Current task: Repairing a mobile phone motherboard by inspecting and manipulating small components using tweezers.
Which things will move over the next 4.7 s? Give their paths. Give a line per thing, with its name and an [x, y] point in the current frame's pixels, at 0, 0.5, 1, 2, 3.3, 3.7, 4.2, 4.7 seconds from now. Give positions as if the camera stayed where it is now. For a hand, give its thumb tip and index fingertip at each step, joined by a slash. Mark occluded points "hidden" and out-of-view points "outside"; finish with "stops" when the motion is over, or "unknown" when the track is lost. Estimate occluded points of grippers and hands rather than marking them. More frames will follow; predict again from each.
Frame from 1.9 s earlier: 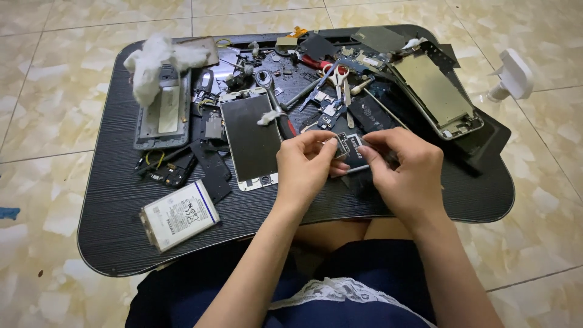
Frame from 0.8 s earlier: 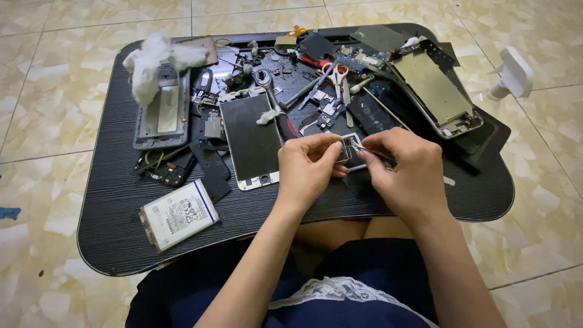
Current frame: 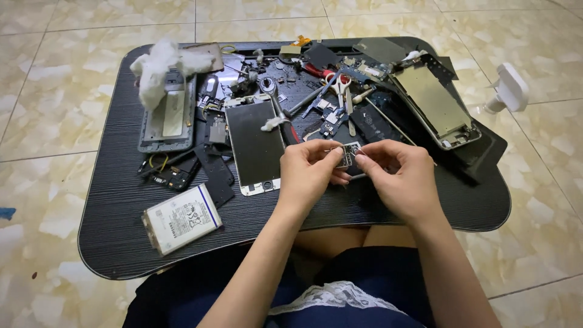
small phone circuit board: [346, 156] [344, 153] [347, 164] [357, 155] [362, 157] [365, 155] [359, 157] [359, 168]
metal tweezers: [380, 164] [377, 162] [384, 167] [397, 149] [402, 152] [404, 150] [395, 151] [390, 157]
left hand: [336, 151]/[341, 147] [333, 147]/[336, 144] [338, 154]/[345, 152] [348, 150]/[350, 147] [352, 151]/[355, 147] [354, 149]/[357, 145] [349, 151]/[354, 148] [349, 162]/[356, 159]
right hand: [361, 161]/[359, 153] [357, 152]/[357, 151] [362, 173]/[358, 167] [364, 152]/[364, 146] [369, 156]/[369, 153] [370, 151]/[370, 148] [369, 153]/[367, 155] [370, 162]/[366, 167]

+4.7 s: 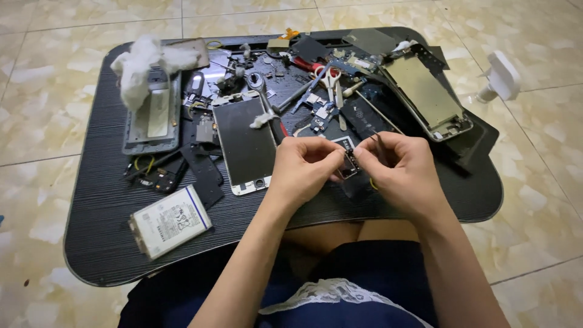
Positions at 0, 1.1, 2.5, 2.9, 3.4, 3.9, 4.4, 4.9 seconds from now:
small phone circuit board: [349, 161] [355, 161] [358, 152] [357, 149] [354, 148] [358, 146] [356, 142] [347, 140]
metal tweezers: [381, 149] [383, 152] [391, 152] [388, 150] [390, 150] [390, 147] [394, 144] [382, 144]
left hand: [339, 155]/[346, 151] [343, 157]/[352, 149] [348, 153]/[353, 147] [349, 152]/[351, 143] [346, 151]/[348, 143] [355, 150]/[351, 143] [332, 135]/[345, 142] [337, 139]/[352, 132]
right hand: [361, 155]/[356, 160] [366, 155]/[362, 159] [369, 149]/[370, 154] [367, 147]/[368, 152] [360, 145]/[367, 153] [372, 137]/[369, 153] [368, 139]/[368, 147] [354, 139]/[352, 154]

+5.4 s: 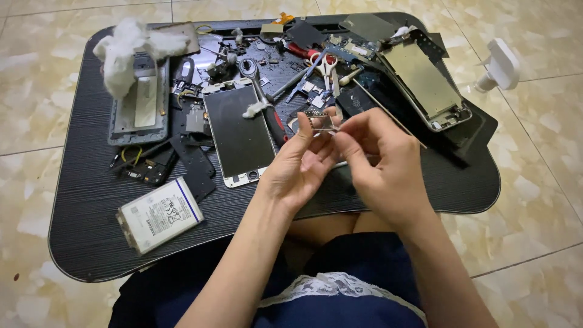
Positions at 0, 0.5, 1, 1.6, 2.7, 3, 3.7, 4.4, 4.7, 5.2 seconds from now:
metal tweezers: [349, 141] [340, 143] [339, 142] [339, 144] [323, 141] [321, 140] [321, 140] [320, 138] [327, 142] [328, 142]
left hand: [301, 113]/[329, 111] [297, 119]/[329, 116] [300, 118]/[329, 118] [303, 116]/[331, 121] [302, 117]/[328, 119] [300, 119]/[325, 122] stops
right hand: [338, 134]/[338, 135] [324, 136]/[320, 139] [326, 134]/[319, 141] [328, 137]/[322, 144] [319, 136]/[319, 143] [316, 137]/[320, 141] [316, 138]/[317, 141] [316, 137]/[321, 141] [321, 138]/[324, 143] [321, 138]/[321, 144]

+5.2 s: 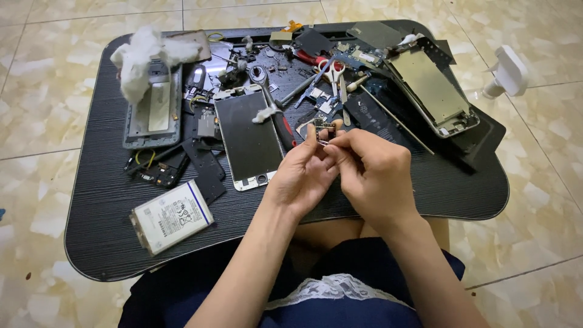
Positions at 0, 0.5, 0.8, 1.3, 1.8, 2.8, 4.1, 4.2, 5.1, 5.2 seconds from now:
metal tweezers: [334, 147] [331, 146] [331, 144] [333, 142] [333, 142] [351, 147] stops
left hand: [309, 122]/[328, 127] [308, 124]/[328, 128] [309, 122]/[331, 126] [313, 124]/[335, 130] [315, 125]/[338, 133] [313, 122]/[341, 126] [316, 123]/[343, 128] [316, 122]/[342, 127] stops
right hand: [328, 143]/[327, 148] [327, 144]/[324, 147] [328, 142]/[325, 145] [336, 136]/[331, 143] [341, 130]/[336, 146] [337, 141]/[333, 142] [339, 137]/[335, 138] [341, 137]/[338, 139] [339, 143]/[335, 141] [336, 142]/[335, 141]

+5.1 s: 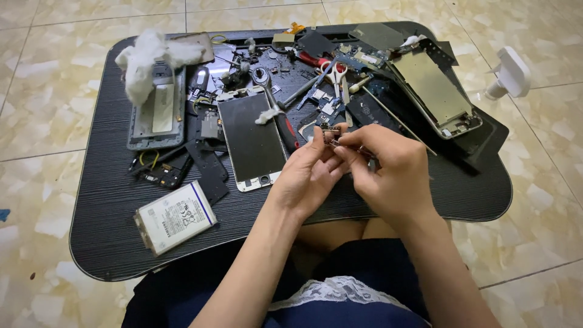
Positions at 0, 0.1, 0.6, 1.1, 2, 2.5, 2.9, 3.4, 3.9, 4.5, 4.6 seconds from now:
small phone circuit board: [331, 135] [331, 134] [329, 134] [332, 135] [351, 137] [344, 139] [342, 140] [335, 137] [331, 137] [315, 83] [320, 81]
metal tweezers: [354, 149] [354, 149] [336, 146] [348, 146] [396, 143] [390, 144] [384, 150] [376, 149] [363, 150] [343, 96] [343, 93]
left hand: [316, 124]/[345, 124] [314, 125]/[342, 126] [311, 126]/[340, 124] [318, 127]/[344, 121] [337, 138]/[347, 119] [333, 135]/[349, 119] [332, 134]/[349, 121] [325, 132]/[345, 120] [321, 130]/[339, 119] [297, 76]/[319, 67] [299, 74]/[322, 64]
right hand: [341, 145]/[337, 142] [338, 144]/[337, 142] [346, 138]/[335, 143] [345, 141]/[345, 143] [358, 145]/[356, 146] [352, 141]/[352, 151] [343, 138]/[344, 150] [349, 143]/[347, 151] [349, 142]/[345, 151] [335, 97]/[343, 92] [328, 94]/[341, 85]

